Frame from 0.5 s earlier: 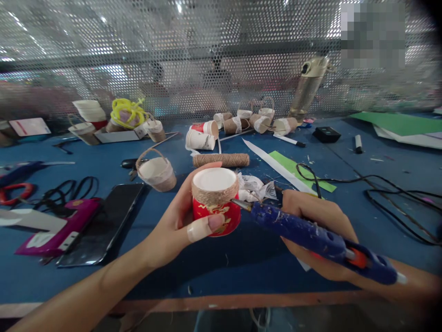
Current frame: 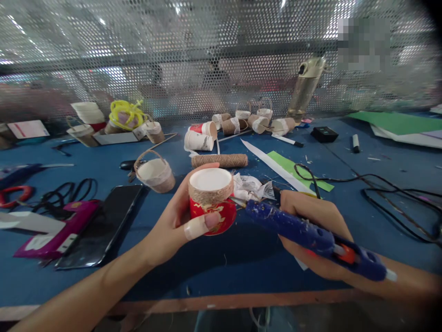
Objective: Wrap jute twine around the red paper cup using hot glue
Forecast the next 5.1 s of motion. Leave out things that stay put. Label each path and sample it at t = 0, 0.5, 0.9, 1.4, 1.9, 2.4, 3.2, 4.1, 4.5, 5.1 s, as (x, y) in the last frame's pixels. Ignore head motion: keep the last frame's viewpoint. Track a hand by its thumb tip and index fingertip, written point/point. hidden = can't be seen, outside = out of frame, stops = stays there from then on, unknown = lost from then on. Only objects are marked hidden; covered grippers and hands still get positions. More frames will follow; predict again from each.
red paper cup with twine band: (212, 202) (211, 205) (211, 205) (211, 202) (212, 202) (213, 202) (214, 203) (227, 212) (229, 216) (233, 219)
blue hot glue gun: (309, 237) (310, 227) (311, 227) (309, 224) (308, 221) (312, 230) (314, 228) (306, 196) (305, 187) (298, 186)
left hand: (220, 212)/(217, 169) (210, 214)/(217, 169) (208, 211)/(216, 167) (210, 203)/(217, 171) (201, 202)/(212, 166) (205, 196)/(221, 168) (200, 189)/(218, 166) (230, 213)/(227, 186) (232, 216)/(226, 193) (231, 221)/(228, 195)
right hand: (280, 217)/(301, 235) (280, 223)/(295, 231) (280, 224)/(296, 233) (278, 222)/(296, 230) (280, 221)/(294, 230) (280, 225)/(298, 235) (281, 223)/(297, 231) (258, 213)/(268, 210) (260, 205)/(268, 210) (257, 206)/(267, 210)

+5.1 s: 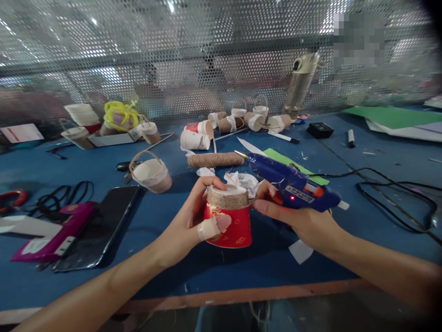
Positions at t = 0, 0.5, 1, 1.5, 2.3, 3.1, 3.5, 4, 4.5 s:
red paper cup with twine band: (228, 217) (230, 219) (229, 219) (227, 213) (229, 212) (214, 202) (210, 201) (207, 200) (207, 198)
blue hot glue gun: (291, 182) (290, 182) (288, 183) (286, 188) (286, 190) (311, 208) (304, 197) (305, 221) (305, 226)
spool of jute twine: (215, 160) (215, 160) (215, 160) (215, 160) (215, 160) (229, 159) (239, 158) stops
left hand: (226, 218)/(223, 193) (227, 222)/(224, 195) (226, 222)/(230, 189) (231, 218)/(230, 179) (235, 220)/(233, 179) (213, 204)/(220, 172) (214, 210)/(215, 173) (207, 208)/(211, 168) (210, 210)/(208, 166)
right hand: (252, 203)/(263, 207) (251, 204)/(262, 206) (247, 207)/(262, 208) (244, 209)/(261, 202) (249, 211)/(262, 200) (265, 222)/(280, 218) (269, 195)/(273, 198) (273, 218)/(291, 224) (272, 221)/(296, 227)

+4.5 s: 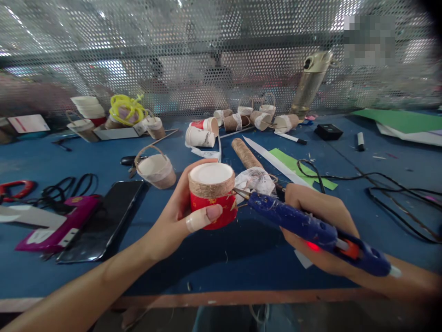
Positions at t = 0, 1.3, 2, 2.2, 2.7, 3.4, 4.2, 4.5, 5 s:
red paper cup with twine band: (213, 196) (213, 200) (215, 200) (212, 200) (227, 207) (227, 203) (235, 213) stops
blue hot glue gun: (314, 230) (313, 235) (319, 239) (317, 230) (310, 200) (314, 191) (302, 182) (300, 182) (294, 184)
left hand: (216, 208)/(215, 164) (208, 202)/(215, 170) (205, 201)/(223, 166) (198, 199)/(220, 167) (226, 205)/(233, 175) (232, 203)/(229, 173) (235, 216)/(230, 189) (235, 218)/(233, 190) (234, 217)/(237, 186)
right hand: (279, 223)/(305, 230) (281, 224)/(308, 231) (286, 216)/(310, 233) (281, 220)/(305, 231) (264, 213)/(274, 185) (263, 206)/(276, 208) (261, 203)/(269, 212) (260, 203)/(271, 212) (256, 206)/(268, 206)

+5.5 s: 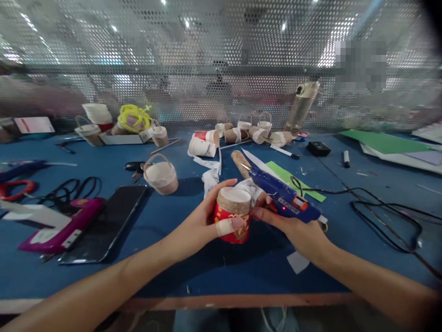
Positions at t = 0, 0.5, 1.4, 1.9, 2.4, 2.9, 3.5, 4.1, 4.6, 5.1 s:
red paper cup with twine band: (233, 215) (220, 207) (215, 207) (215, 205) (214, 206) (225, 215) (229, 223) stops
blue hot glue gun: (283, 196) (289, 207) (292, 223) (291, 225) (290, 216) (287, 207) (289, 192) (281, 191) (279, 193) (277, 197)
left hand: (242, 220)/(236, 182) (218, 201)/(228, 185) (216, 206)/(218, 176) (221, 204)/(219, 174) (213, 206)/(218, 170) (226, 209)/(228, 186) (232, 214)/(229, 198) (230, 215)/(230, 198) (228, 217)/(231, 198) (241, 220)/(231, 183)
right hand: (249, 209)/(262, 212) (256, 213)/(267, 214) (266, 225)/(284, 233) (270, 228)/(287, 234) (266, 220)/(285, 231) (252, 221)/(257, 199) (254, 207)/(263, 214) (250, 209)/(259, 213) (249, 211)/(258, 215) (249, 208)/(257, 203)

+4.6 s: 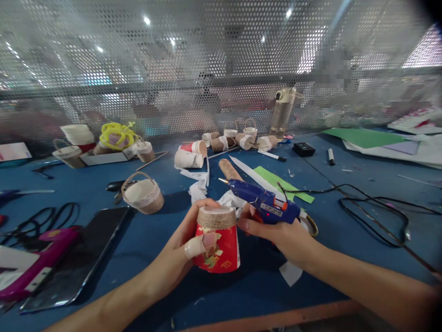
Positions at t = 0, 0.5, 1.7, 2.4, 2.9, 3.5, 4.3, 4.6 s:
red paper cup with twine band: (218, 240) (218, 236) (200, 222) (203, 220) (199, 219) (198, 223) (211, 229) (212, 232)
blue hot glue gun: (265, 201) (264, 206) (282, 230) (286, 239) (282, 234) (281, 230) (279, 210) (278, 203)
left hand: (213, 234)/(217, 212) (226, 236)/(218, 195) (194, 220)/(201, 187) (206, 224)/(202, 190) (205, 221)/(200, 186) (196, 222)/(204, 185) (213, 223)/(216, 199) (216, 229)/(217, 203)
right hand: (236, 225)/(246, 227) (235, 221)/(245, 214) (253, 230)/(272, 245) (264, 239)/(279, 246) (262, 234)/(278, 243) (258, 235)/(274, 240) (243, 229)/(254, 225) (244, 220)/(254, 225)

